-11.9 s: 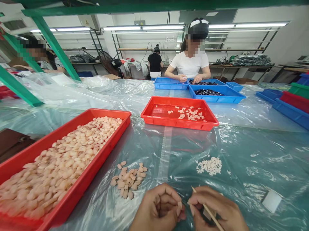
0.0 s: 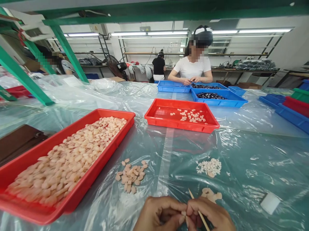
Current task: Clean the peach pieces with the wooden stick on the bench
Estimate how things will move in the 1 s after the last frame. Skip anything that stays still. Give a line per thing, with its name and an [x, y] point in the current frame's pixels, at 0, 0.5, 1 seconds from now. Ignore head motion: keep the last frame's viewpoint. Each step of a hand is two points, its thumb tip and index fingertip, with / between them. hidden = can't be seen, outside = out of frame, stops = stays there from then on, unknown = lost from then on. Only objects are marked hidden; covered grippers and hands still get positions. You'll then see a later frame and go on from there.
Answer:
thin wooden stick: hidden [228, 204] [231, 195]
small peach piece: [186, 218] [175, 204] hidden
left hand: [190, 217]/[193, 212] [179, 202]/[179, 199] [176, 211]/[189, 213]

